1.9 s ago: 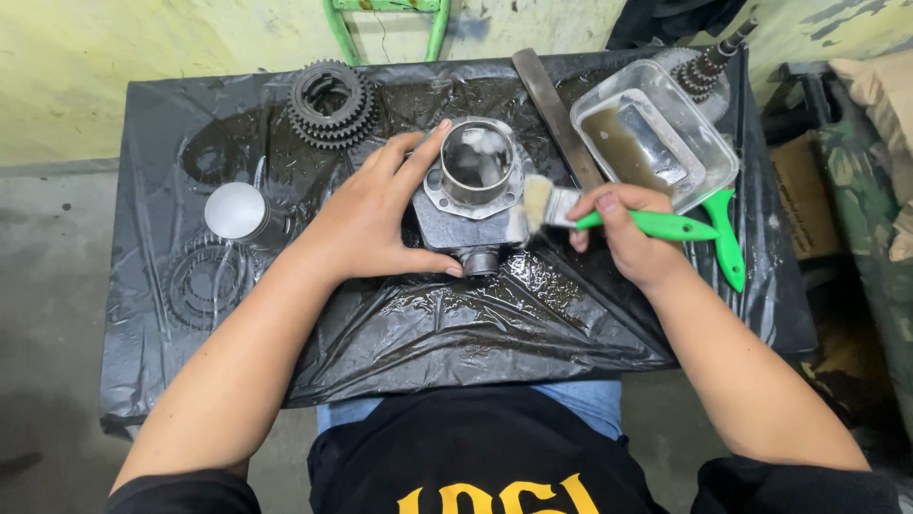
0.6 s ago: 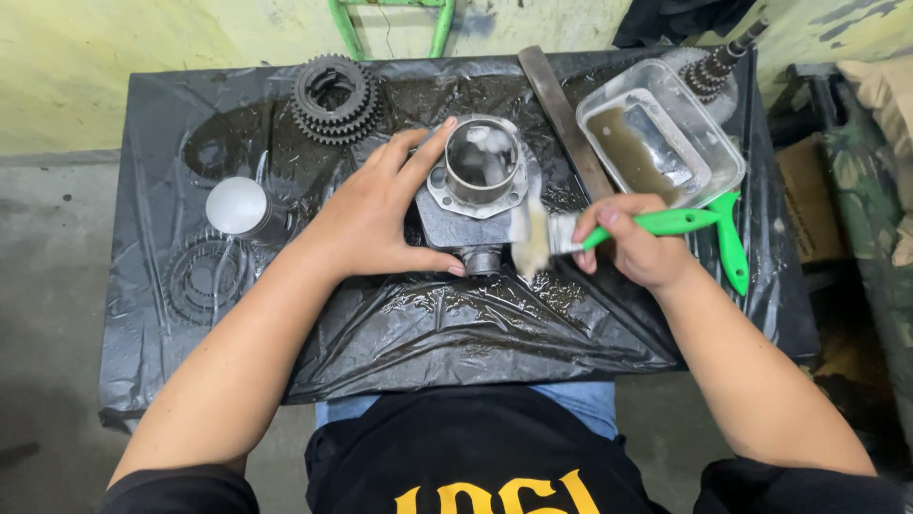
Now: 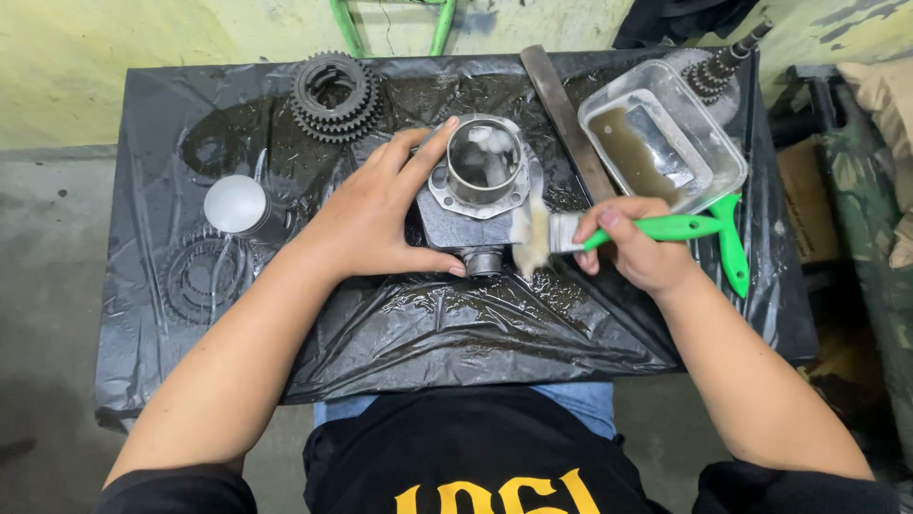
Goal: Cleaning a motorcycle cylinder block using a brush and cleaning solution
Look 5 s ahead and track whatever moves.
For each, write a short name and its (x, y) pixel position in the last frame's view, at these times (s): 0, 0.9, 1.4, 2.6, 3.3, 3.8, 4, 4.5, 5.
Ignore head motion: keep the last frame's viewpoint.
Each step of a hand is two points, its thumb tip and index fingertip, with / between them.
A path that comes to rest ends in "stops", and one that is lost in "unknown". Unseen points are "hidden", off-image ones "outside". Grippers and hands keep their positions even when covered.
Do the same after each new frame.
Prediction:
green-handled paintbrush: (606, 233) (603, 237) (603, 231) (603, 231) (600, 239) (601, 230) (599, 236) (600, 239) (596, 256)
right hand: (604, 211)/(579, 238) (598, 220)/(578, 247) (600, 213)/(577, 236) (597, 212)/(576, 236) (592, 223)/(572, 249) (590, 210)/(570, 235) (589, 221)/(571, 244) (590, 225)/(572, 249) (581, 251)/(570, 275)

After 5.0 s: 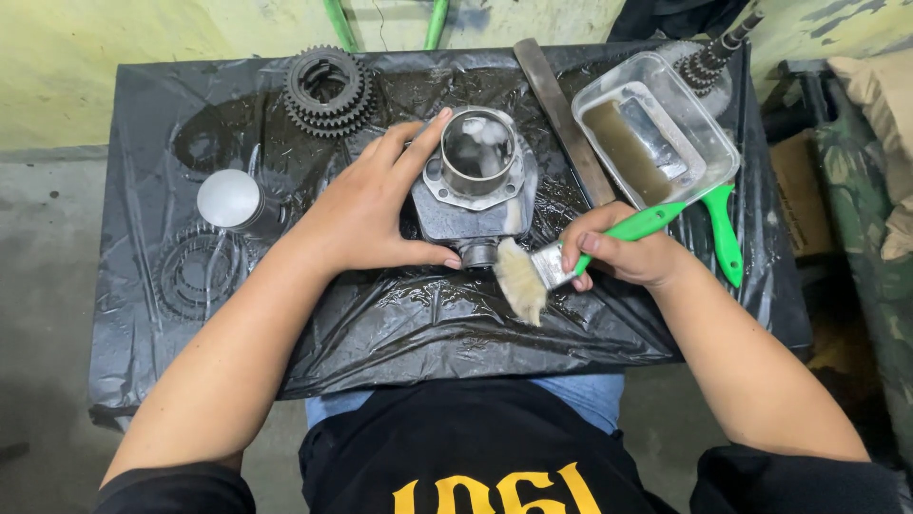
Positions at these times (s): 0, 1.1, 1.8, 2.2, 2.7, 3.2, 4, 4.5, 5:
green-handled paintbrush: (591, 247) (608, 218) (602, 217) (596, 228) (596, 228) (599, 215) (594, 226) (592, 229) (595, 217)
right hand: (576, 242)/(565, 266) (601, 199)/(583, 225) (601, 200)/(580, 223) (589, 218)/(570, 238) (588, 218)/(569, 238) (592, 199)/(570, 218) (585, 215)/(565, 234) (585, 219)/(565, 237) (589, 198)/(567, 221)

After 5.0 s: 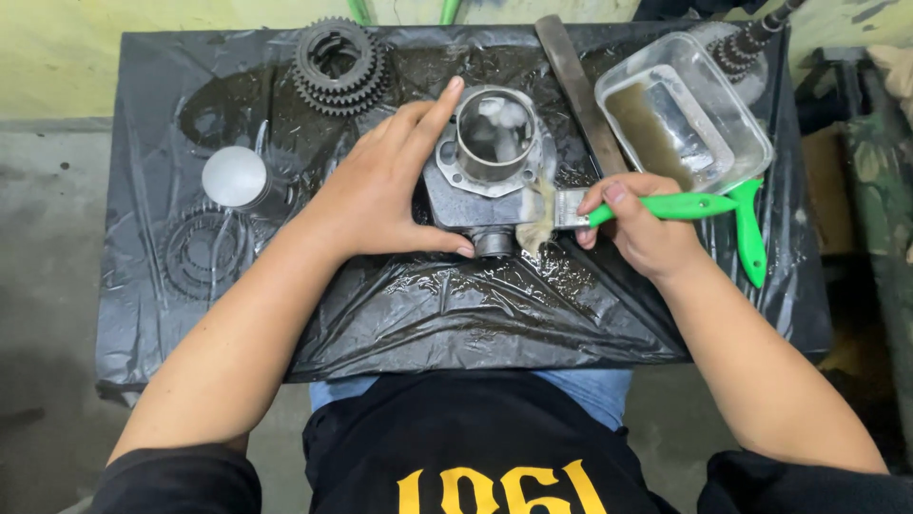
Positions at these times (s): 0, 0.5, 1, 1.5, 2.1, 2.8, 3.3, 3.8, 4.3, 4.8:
green-handled paintbrush: (613, 208) (615, 208) (612, 222) (613, 220) (611, 228) (612, 224) (614, 234) (702, 194) (733, 188) (776, 111)
right hand: (609, 189)/(583, 212) (609, 191)/(586, 211) (602, 206)/(583, 231) (604, 205)/(580, 225) (602, 212)/(578, 234) (601, 213)/(578, 232) (608, 220)/(585, 244) (740, 155)/(709, 198) (791, 145)/(757, 190) (778, 104)/(758, 87)

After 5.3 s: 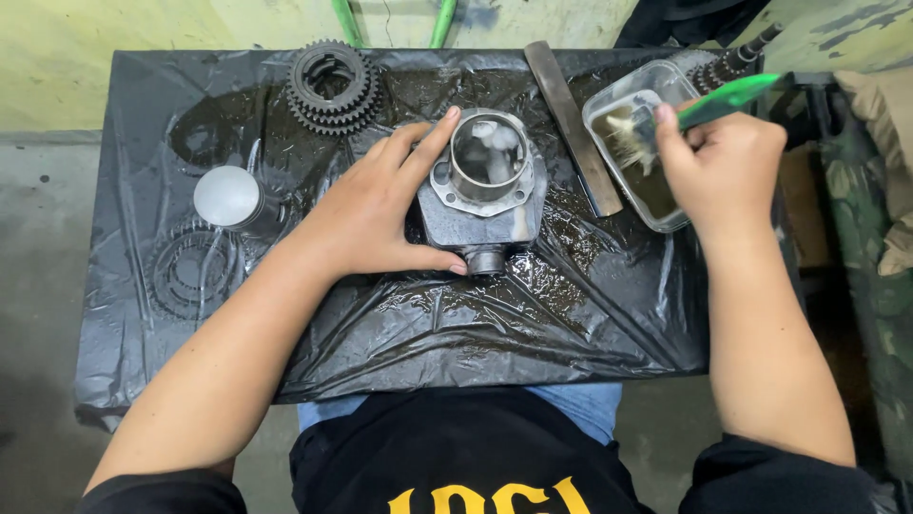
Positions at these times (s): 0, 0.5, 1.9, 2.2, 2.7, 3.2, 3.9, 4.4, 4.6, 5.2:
green-handled paintbrush: (682, 117) (671, 129) (684, 125) (705, 119) (778, 114) (814, 113) (702, 142) (694, 146) (686, 151) (681, 153)
right hand: (664, 110)/(689, 164) (656, 120)/(691, 166) (669, 114)/(683, 148) (691, 107)/(693, 136) (826, 78)/(766, 102) (886, 80)/(808, 105) (688, 119)/(693, 140) (680, 126)/(687, 148) (673, 135)/(679, 158) (669, 135)/(671, 153)

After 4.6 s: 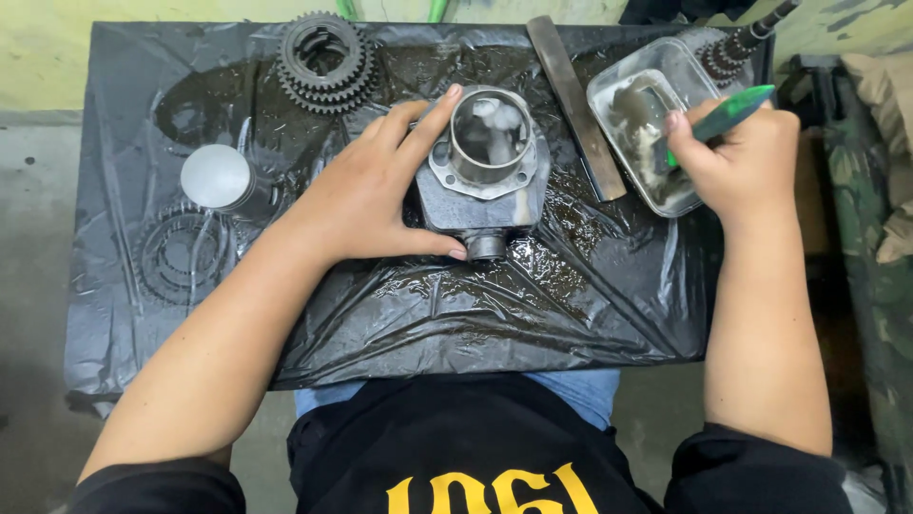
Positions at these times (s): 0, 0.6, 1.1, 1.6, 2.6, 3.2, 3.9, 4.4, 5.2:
green-handled paintbrush: (690, 134) (685, 136) (686, 125) (685, 139) (672, 129) (679, 132) (680, 140) (670, 133) (815, 99)
right hand: (678, 117)/(683, 141) (674, 118)/(675, 136) (667, 111)/(669, 115) (672, 122)/(678, 154) (653, 120)/(655, 113) (660, 115)/(664, 125) (667, 117)/(675, 156) (649, 120)/(651, 124) (870, 80)/(835, 82)

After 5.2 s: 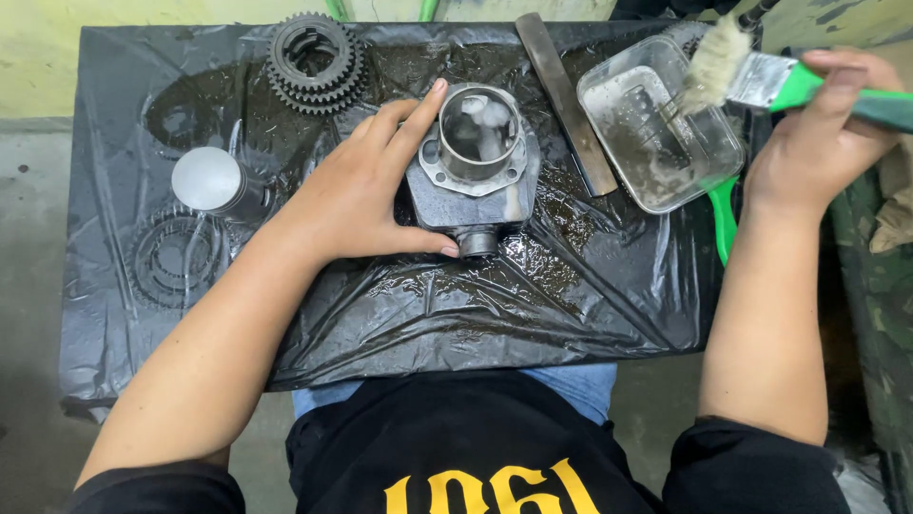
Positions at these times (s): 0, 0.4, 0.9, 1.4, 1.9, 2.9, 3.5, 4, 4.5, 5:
green-handled paintbrush: (803, 89) (865, 57) (847, 64) (853, 64) (821, 69) (718, 112) (699, 132) (626, 191) (624, 174) (625, 168)
right hand: (857, 68)/(823, 71) outside/(892, 37) (900, 67)/(865, 60) (905, 66)/(871, 51) (903, 65)/(827, 55) (729, 74)/(701, 92) (711, 125)/(690, 110) (626, 162)/(603, 171) (632, 146)/(605, 160) (637, 138)/(607, 154)

